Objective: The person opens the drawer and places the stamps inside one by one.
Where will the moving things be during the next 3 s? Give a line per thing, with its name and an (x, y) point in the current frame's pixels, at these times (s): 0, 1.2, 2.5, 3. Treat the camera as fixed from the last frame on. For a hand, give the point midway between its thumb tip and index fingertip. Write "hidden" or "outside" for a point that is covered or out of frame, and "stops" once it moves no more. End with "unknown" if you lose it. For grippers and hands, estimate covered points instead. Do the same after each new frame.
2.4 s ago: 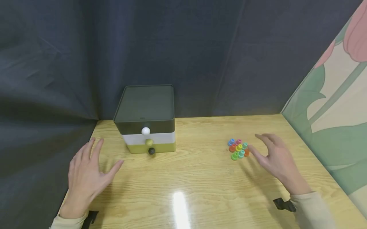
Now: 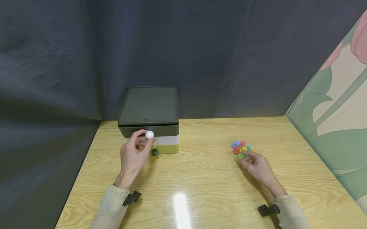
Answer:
dark green drawer with white knob: (150, 130) (148, 140) (147, 149) (146, 151)
green stamp: (239, 158) (238, 150) (215, 132) (196, 127)
left hand: (155, 136) (152, 148) (150, 157) (150, 160)
right hand: (243, 157) (242, 150) (220, 132) (201, 128)

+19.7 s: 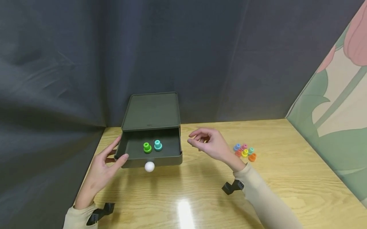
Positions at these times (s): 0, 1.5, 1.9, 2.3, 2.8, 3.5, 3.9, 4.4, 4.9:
orange stamp: (252, 157) (252, 157) (252, 158) (253, 158) (253, 157) (254, 157) (255, 155) (252, 151) (244, 146)
right hand: (194, 141) (261, 152) (259, 154) (257, 156) (257, 156) (259, 156) (260, 153) (257, 148) (249, 143)

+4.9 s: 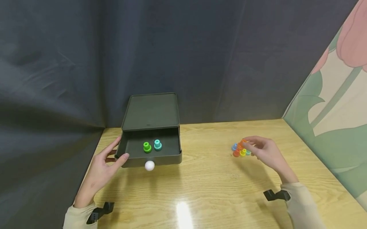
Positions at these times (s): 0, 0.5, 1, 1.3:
orange stamp: (241, 144) (233, 139) (214, 132) (199, 130)
right hand: (247, 142) (239, 138) (219, 131) (205, 129)

